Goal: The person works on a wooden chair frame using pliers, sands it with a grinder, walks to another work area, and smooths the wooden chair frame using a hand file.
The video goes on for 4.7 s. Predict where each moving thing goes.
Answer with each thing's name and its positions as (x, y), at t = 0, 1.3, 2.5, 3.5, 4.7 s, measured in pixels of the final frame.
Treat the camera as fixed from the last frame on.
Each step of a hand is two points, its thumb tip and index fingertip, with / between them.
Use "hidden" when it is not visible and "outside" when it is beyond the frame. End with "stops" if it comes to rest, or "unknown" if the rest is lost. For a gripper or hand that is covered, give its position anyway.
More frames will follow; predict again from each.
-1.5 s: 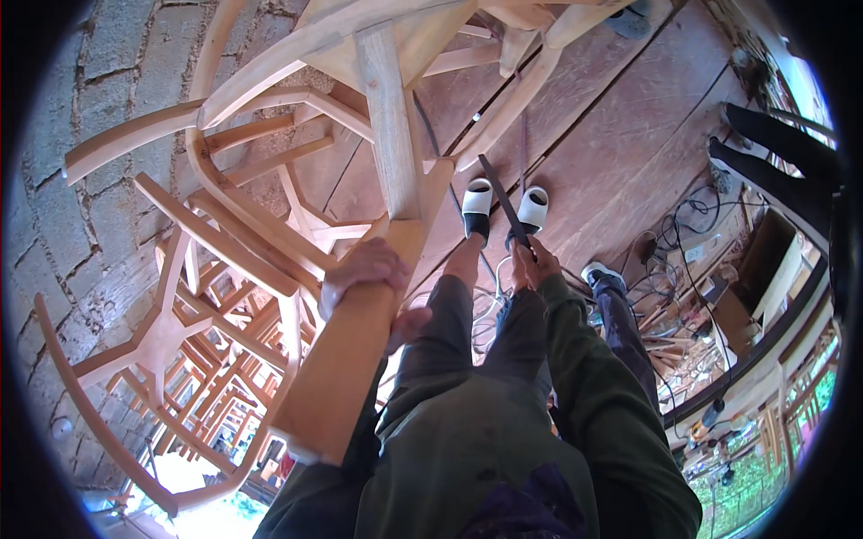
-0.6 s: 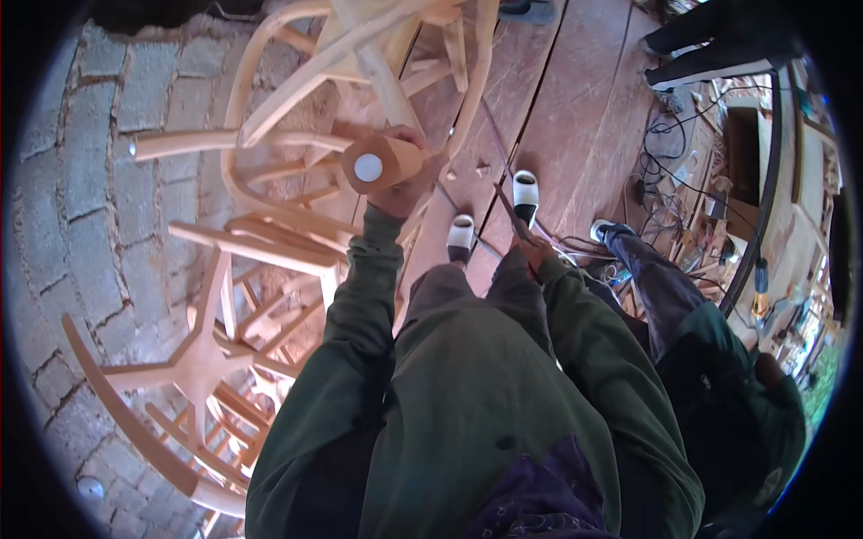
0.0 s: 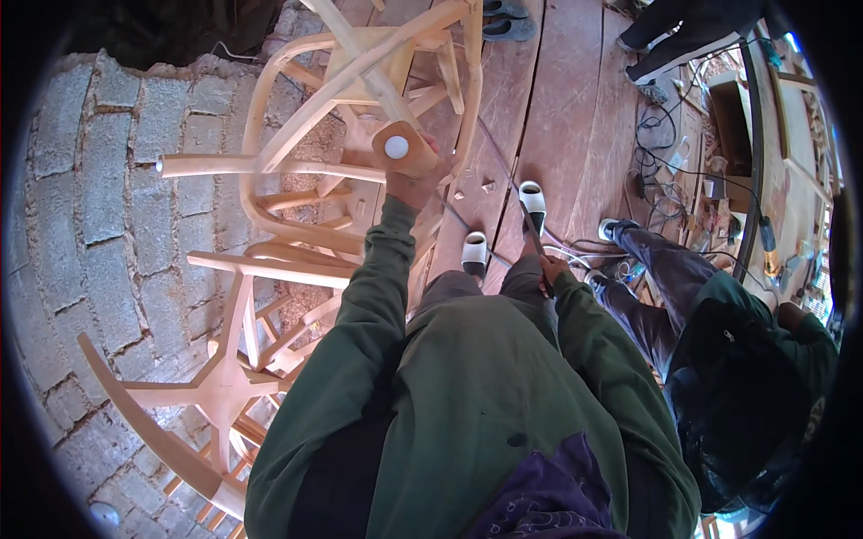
wooden chair frame with white foot pads: (364, 70) (361, 71) (358, 68) (365, 67) (370, 88)
long metal hand file: (531, 232) (542, 243) (543, 243) (609, 212) (594, 56)
left hand: (453, 160)/(434, 147) (455, 163)/(435, 144) (456, 162)/(437, 147) (440, 166)/(422, 162) (453, 196)/(436, 210)
right hand: (540, 256)/(537, 259) (548, 262)/(544, 265) (549, 261)/(548, 264) (605, 236)/(606, 235) (619, 70)/(620, 73)

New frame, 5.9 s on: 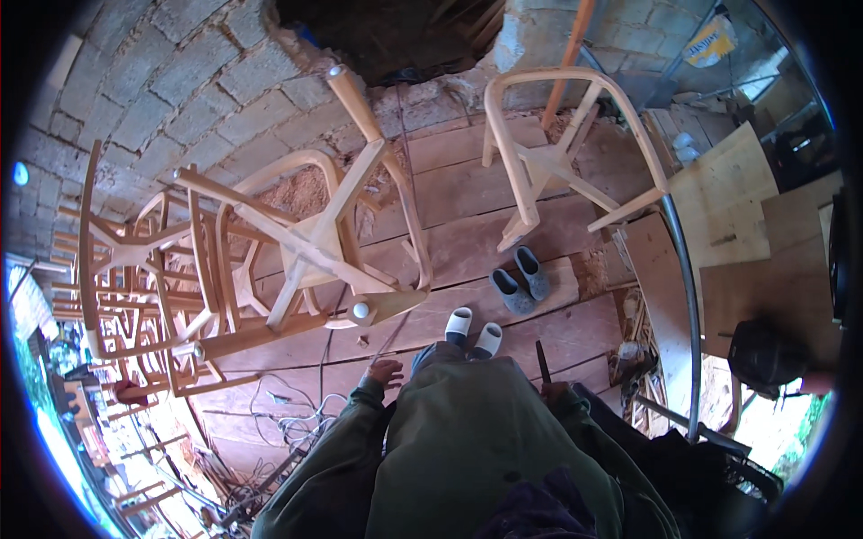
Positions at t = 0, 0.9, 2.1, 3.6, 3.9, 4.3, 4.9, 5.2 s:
long metal hand file: (542, 365) (540, 371) (543, 371) (597, 293) (601, 255) (589, 224) (566, 212) (539, 149)
left hand: (397, 363)/(398, 362) (397, 362)/(397, 360) (403, 352)/(405, 350) (485, 181)/(480, 177) (483, 150)/(476, 143) (493, 110)/(480, 89) (494, 99)/(481, 85) (486, 120)/(467, 105)
right hand: (538, 396)/(543, 395) (534, 401)/(536, 397) (533, 391)/(533, 396) (594, 313)/(594, 311) (601, 278)/(599, 278) (596, 243)/(594, 243) (583, 230)/(578, 229) (557, 163)/(546, 163)

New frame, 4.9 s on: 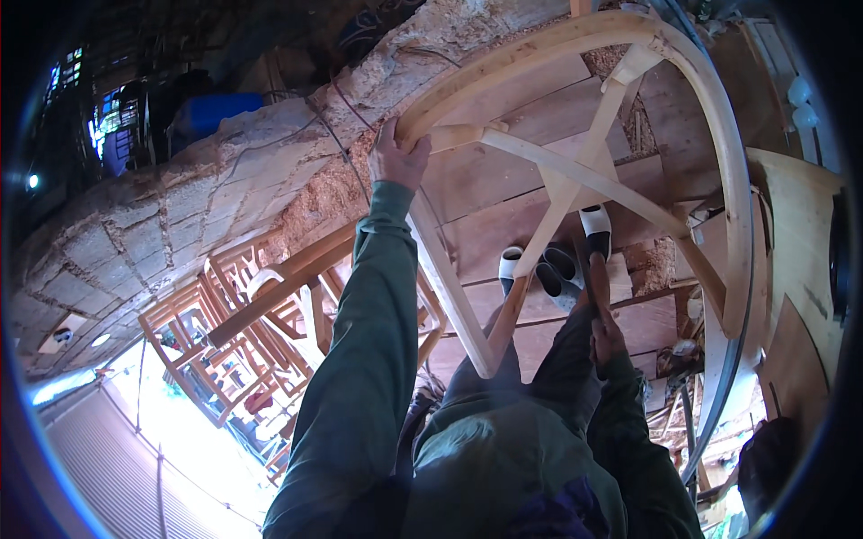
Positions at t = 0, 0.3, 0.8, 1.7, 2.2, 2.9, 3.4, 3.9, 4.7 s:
long metal hand file: (587, 274) (524, 219) (444, 187) (471, 208) (407, 175) (400, 136) (430, 183) (432, 163) (503, 107)
left hand: (426, 141)/(397, 117) (425, 187)/(390, 166) (430, 205)/(404, 194) (446, 204)/(410, 189) (461, 239)/(437, 233) (471, 237)/(446, 232) (468, 240)/(440, 231) (466, 240)/(439, 232) (460, 241)/(429, 230)
right hand: (596, 321)/(597, 303) (547, 265)/(540, 241) (472, 214)/(452, 194) (510, 284)/(510, 249) (473, 221)/(450, 200) (465, 190)/(446, 164) (492, 230)/(470, 206) (494, 204)/(475, 178) (565, 175)/(557, 137)

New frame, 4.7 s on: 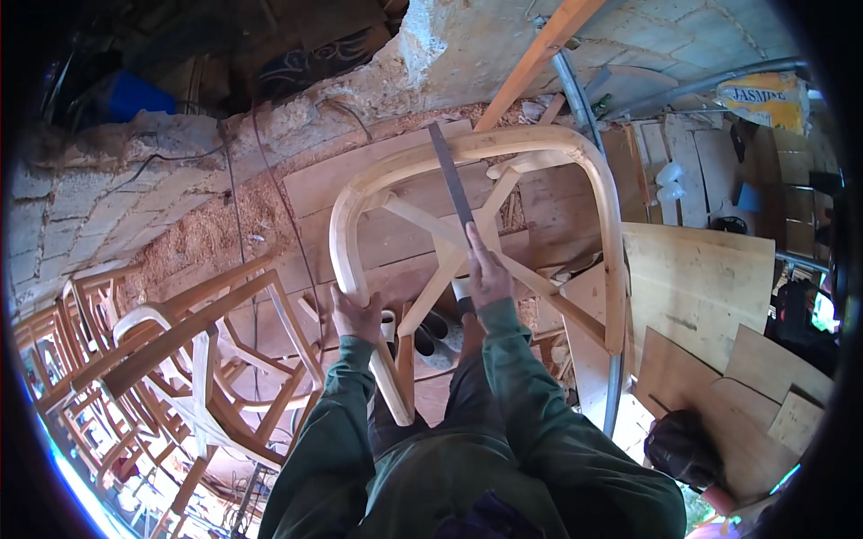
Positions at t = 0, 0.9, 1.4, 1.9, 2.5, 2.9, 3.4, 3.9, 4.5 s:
long metal hand file: (452, 178) (387, 195) (343, 281) (333, 227) (321, 213) (366, 297) (402, 366) (369, 341) (333, 292)
left hand: (377, 294)/(342, 282) (388, 295)/(357, 290) (411, 363)/(387, 357) (409, 360)/(390, 357) (419, 379)/(395, 371) (420, 384)/(396, 379) (429, 393)/(401, 382) (437, 396)/(402, 381) (436, 416)/(401, 399)
right hand: (491, 240)/(494, 209) (440, 255)/(431, 230) (418, 303)/(394, 291) (411, 260)/(392, 244) (395, 257)/(379, 238) (428, 305)/(408, 289) (451, 350)/(429, 341) (427, 342)/(406, 333) (394, 303)/(370, 293)

